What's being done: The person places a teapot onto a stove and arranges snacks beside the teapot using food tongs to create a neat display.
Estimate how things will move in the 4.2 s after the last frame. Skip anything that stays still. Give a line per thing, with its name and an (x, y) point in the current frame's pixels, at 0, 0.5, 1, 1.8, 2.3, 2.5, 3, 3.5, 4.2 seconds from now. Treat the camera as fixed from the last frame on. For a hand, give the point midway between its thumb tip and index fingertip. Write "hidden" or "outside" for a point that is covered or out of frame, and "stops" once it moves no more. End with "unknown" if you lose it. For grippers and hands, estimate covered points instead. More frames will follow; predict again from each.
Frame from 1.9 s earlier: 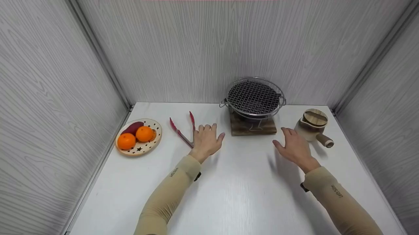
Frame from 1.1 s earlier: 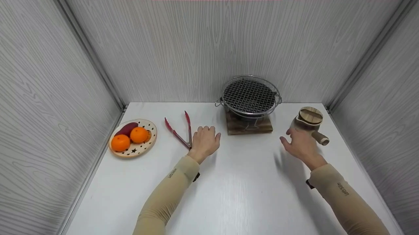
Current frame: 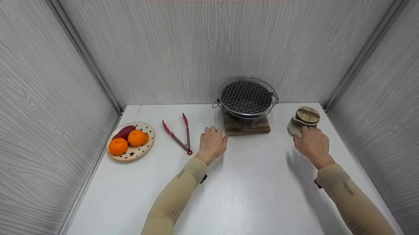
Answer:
left hand: (220, 131) (225, 132) (228, 132) (238, 131) (237, 130) (237, 129) (237, 128) stops
right hand: (297, 132) (303, 131) (306, 133) (311, 132) stops

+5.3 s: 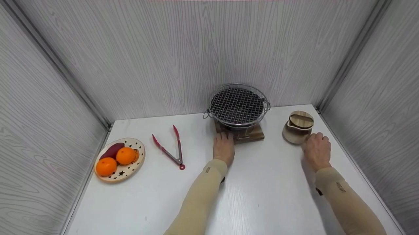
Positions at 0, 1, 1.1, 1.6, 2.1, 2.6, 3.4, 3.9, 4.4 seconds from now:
ceramic teapot with wooden lid: (298, 127) (299, 121) (299, 120) (297, 111) (296, 102) (292, 94) (276, 87) (268, 83) (258, 83)
right hand: (307, 137) (310, 132) (310, 131) (309, 122) (310, 112) (306, 104) (291, 94) (283, 90) (273, 88)

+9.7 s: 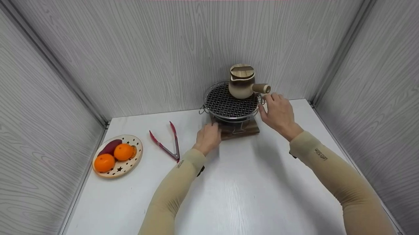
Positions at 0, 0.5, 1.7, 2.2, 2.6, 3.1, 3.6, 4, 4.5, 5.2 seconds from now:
left hand: (216, 126) (209, 126) (185, 134) (174, 139) (172, 142) (171, 144) (170, 147) (165, 145) stops
right hand: (259, 99) (260, 112) (256, 127) (251, 130) (248, 128) (245, 131) (242, 130) stops

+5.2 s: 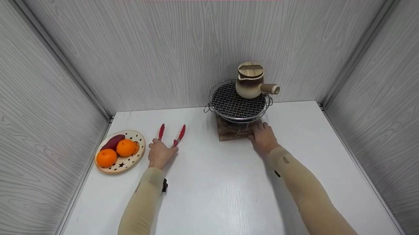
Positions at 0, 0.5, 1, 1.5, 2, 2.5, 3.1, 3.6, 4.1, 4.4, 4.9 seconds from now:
red-tipped metal tongs: (168, 142) (169, 142) (164, 142) (154, 144) (147, 146) (140, 148) (129, 153) (123, 156) (123, 156) (125, 155) (128, 156)
left hand: (165, 143) (165, 142) (160, 140) (151, 143) (144, 147) (137, 149) (126, 158) (120, 162) (121, 162) (123, 161) (125, 160)

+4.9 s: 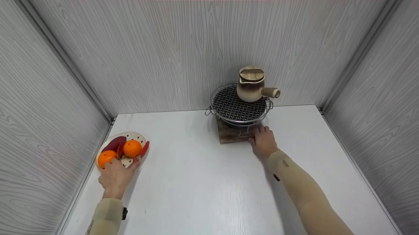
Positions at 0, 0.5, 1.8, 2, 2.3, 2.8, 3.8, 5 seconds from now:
red-tipped metal tongs: (129, 157) (131, 156) (141, 152) (144, 150) (151, 147) (162, 140) (181, 126) (202, 122)
orange tangerine: (132, 148) (136, 147) (149, 140) (152, 137) (160, 134) (173, 127) (194, 114) (217, 111)
left hand: (127, 161) (128, 163) (139, 156) (143, 154) (150, 150) (161, 144) (178, 130) (199, 125)

